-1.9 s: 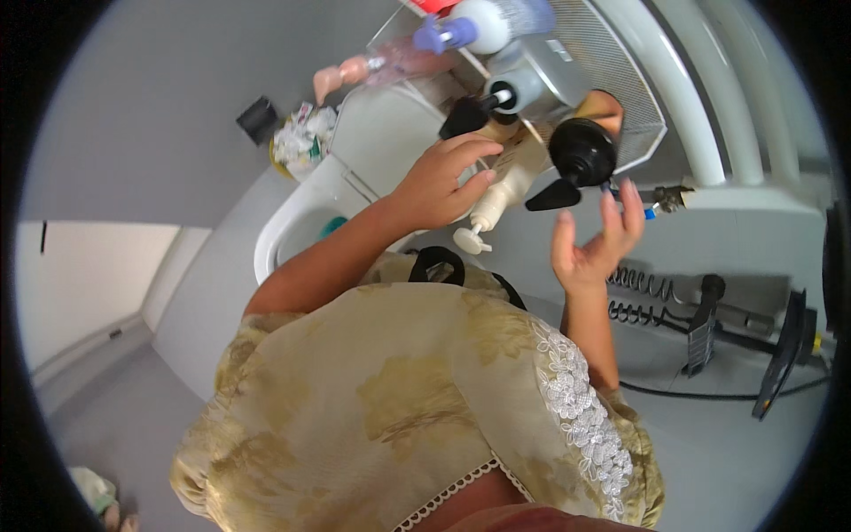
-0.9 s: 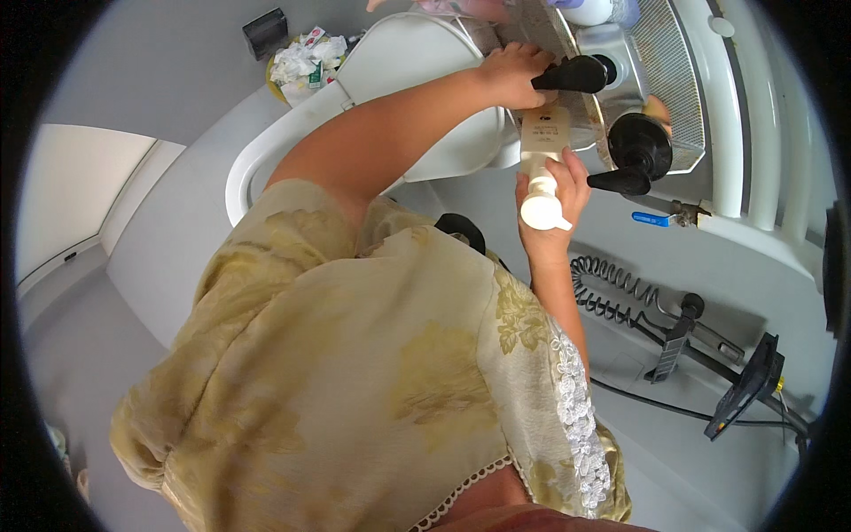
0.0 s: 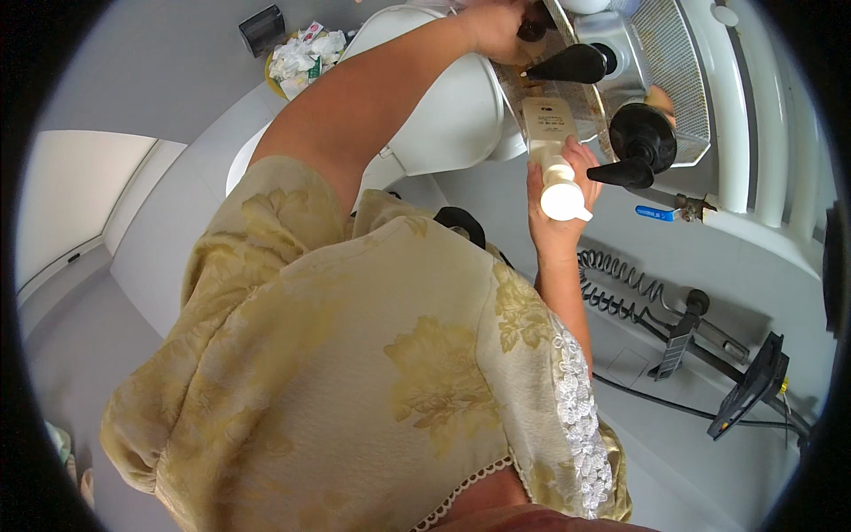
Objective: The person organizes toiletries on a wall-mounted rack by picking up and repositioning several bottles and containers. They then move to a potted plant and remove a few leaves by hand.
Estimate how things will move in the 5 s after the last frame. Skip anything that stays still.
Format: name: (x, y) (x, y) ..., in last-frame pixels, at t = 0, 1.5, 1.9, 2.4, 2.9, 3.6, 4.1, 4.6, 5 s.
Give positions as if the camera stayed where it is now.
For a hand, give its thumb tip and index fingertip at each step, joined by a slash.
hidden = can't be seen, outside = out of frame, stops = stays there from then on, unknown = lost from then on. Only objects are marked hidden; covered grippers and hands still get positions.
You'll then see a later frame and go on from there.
cream pump bottle: (551, 136) (553, 125) (550, 121) (535, 124) (545, 112) (545, 112) (545, 112) (545, 112) (543, 121)
tan bottle with brown pump: (527, 35) (524, 69) stops
small amber bottle with gold cap: hidden hidden hidden (479, 44) (469, 74) (448, 125) (453, 122) (454, 51) (505, 36)
left hand: (535, 55)/(528, 9) (517, 55)/(527, 38) (515, 41)/(526, 21) (454, 59)/(446, 34) (432, 94)/(431, 53) (440, 164)/(445, 102) (447, 162)/(441, 120) (449, 78)/(437, 40) (495, 52)/(496, 26)
right hand: (531, 166)/(562, 149) (512, 177)/(525, 147) (504, 177)/(510, 140) (523, 172)/(519, 131) (505, 108)/(519, 85) (485, 152)/(499, 90) (484, 140)/(500, 82) (485, 141)/(511, 103) (486, 158)/(496, 134)

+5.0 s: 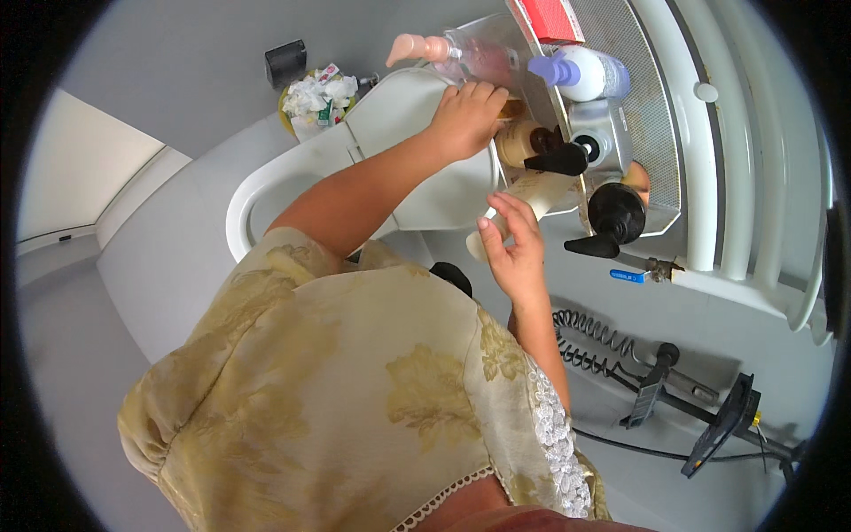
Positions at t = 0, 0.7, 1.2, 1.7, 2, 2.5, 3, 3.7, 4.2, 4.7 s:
small amber bottle with gold cap: (508, 109) (499, 115) (494, 105) (489, 95) stops
left hand: (497, 122)/(501, 98) (497, 115)/(505, 93) (493, 129)/(504, 96) (429, 138)/(438, 114) (395, 145)/(402, 123) (372, 153)/(375, 136) (364, 156)/(368, 141) (359, 158)/(362, 147) (415, 68)/(403, 32) (430, 25)/(407, 28)
right hand: (481, 222)/(491, 201) (466, 214)/(475, 188) (476, 248)/(483, 218) (597, 265)/(631, 234) (590, 252)/(612, 218) (590, 239)/(627, 230) (587, 234)/(625, 235) (555, 293)/(587, 273) (492, 243)/(502, 223) (494, 255)/(501, 237)

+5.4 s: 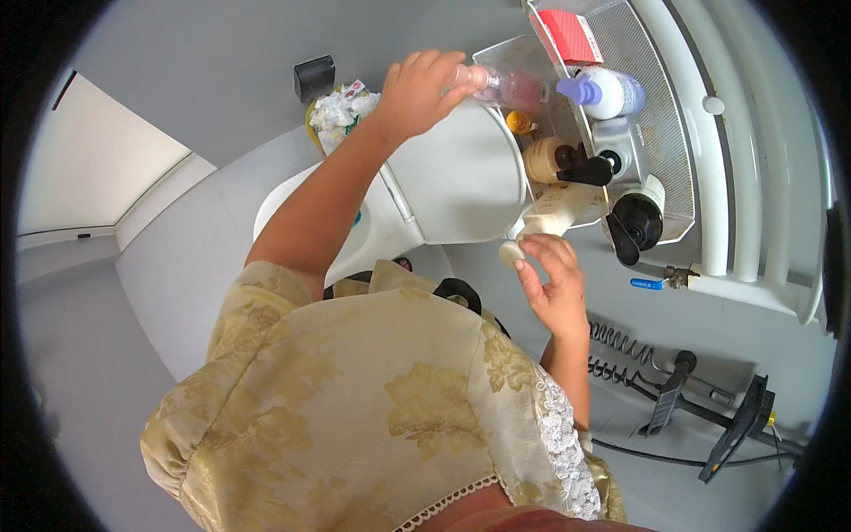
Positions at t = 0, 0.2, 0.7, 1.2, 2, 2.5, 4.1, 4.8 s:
left hand: (466, 90)/(459, 60) (454, 132)/(455, 100) (389, 234)/(394, 224) (357, 328)/(357, 317) (278, 392)/(269, 376) (169, 409)/(164, 397) (242, 510)/(240, 508) outside
right hand: (519, 263)/(527, 246) (520, 267)/(527, 250) (482, 280)/(486, 246) (464, 359)/(473, 330) (414, 362)/(417, 336) (246, 363)/(231, 334) (146, 423)/(136, 418) outside

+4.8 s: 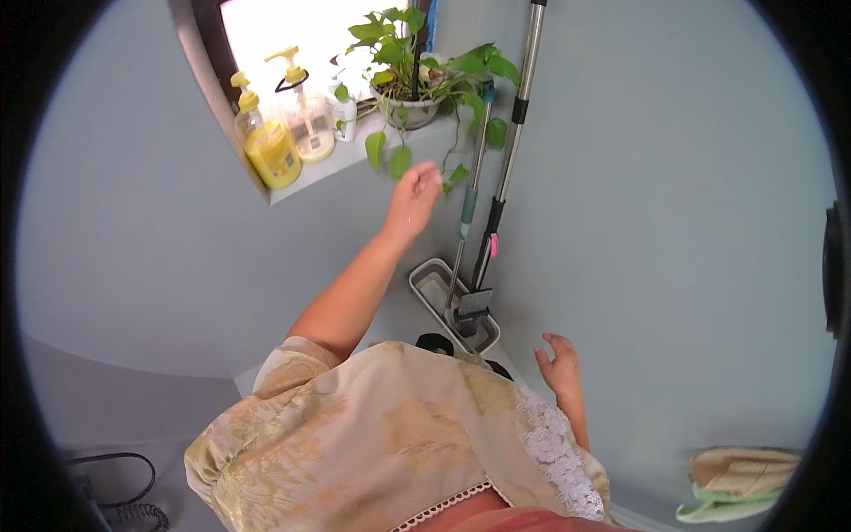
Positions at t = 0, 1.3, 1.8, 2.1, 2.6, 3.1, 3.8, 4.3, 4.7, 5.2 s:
left hand: (437, 178)/(434, 169) (432, 176)/(437, 173) (432, 174)/(438, 176) (431, 174)/(437, 176) (430, 174)/(439, 176) (437, 174)/(445, 176) (416, 144)/(415, 115) (407, 128)/(414, 104) (412, 119)/(413, 112) (411, 112)/(412, 108)
right hand: (540, 351)/(547, 338) (435, 121)/(446, 123) (437, 128)/(443, 128) (430, 119)/(446, 119) (444, 117)/(451, 116) (431, 121)/(432, 121) (432, 125)/(432, 124) (433, 132)/(431, 135) (438, 133)/(436, 132) (430, 131)/(428, 131)

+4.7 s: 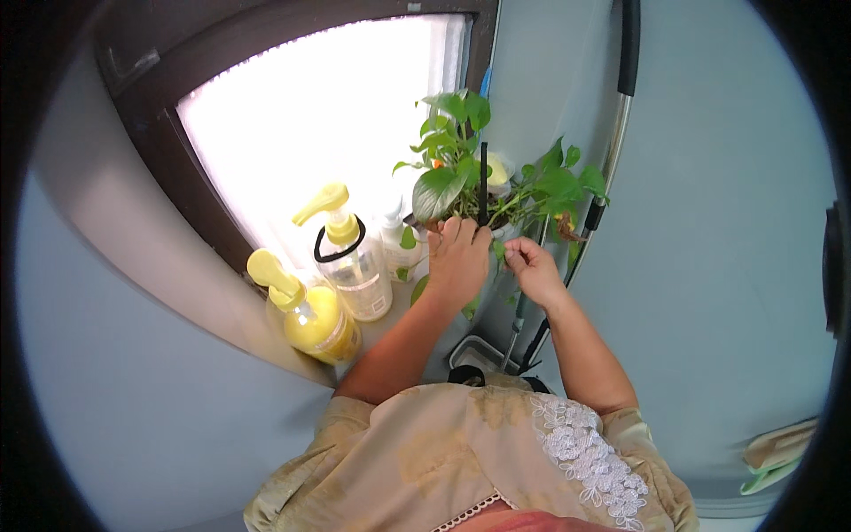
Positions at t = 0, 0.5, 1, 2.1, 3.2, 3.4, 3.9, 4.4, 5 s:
small green leaf: hidden hidden hidden (508, 272) (548, 316) (546, 317) (539, 323) (535, 322) (530, 326)
left hand: (484, 248)/(484, 239) (483, 240)/(483, 235) (483, 239)/(485, 232) (505, 274)/(504, 269) (533, 322)/(538, 319) (537, 322)/(538, 320) (534, 324)/(538, 319) (533, 324)/(537, 320) (526, 323)/(530, 321)
right hand: (506, 252)/(501, 249) (497, 251)/(492, 250) (509, 247)/(508, 244) (516, 283)/(516, 273) (501, 334)/(497, 315) (497, 334)/(495, 314) (500, 340)/(496, 321) (500, 343)/(495, 326) (487, 346)/(483, 333)

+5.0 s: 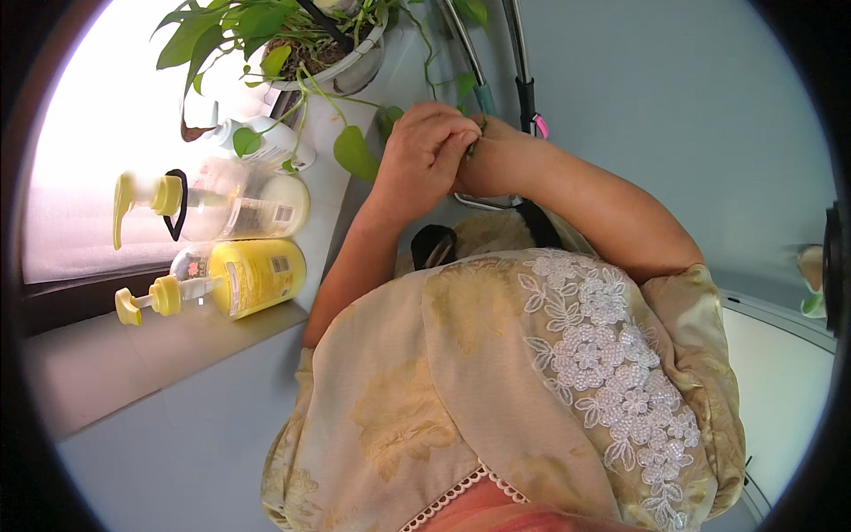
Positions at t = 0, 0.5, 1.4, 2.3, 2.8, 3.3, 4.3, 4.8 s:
small green leaf: (475, 138) (444, 119) (410, 131) (498, 143) hidden hidden (481, 99) (492, 129)
left hand: (467, 136)/(472, 131) (428, 111)/(437, 105) (401, 134)/(400, 124) (483, 132)/(484, 121) (507, 136)/(505, 132) (509, 134)/(514, 130) (466, 110)/(474, 96) (474, 130)/(483, 123)
right hand: (450, 180)/(440, 167) (454, 175)/(451, 154) (444, 166)/(434, 142) (463, 166)/(439, 158) (469, 169)/(444, 151) (482, 164)/(452, 149) (473, 144)/(462, 127) (496, 149)/(478, 122)

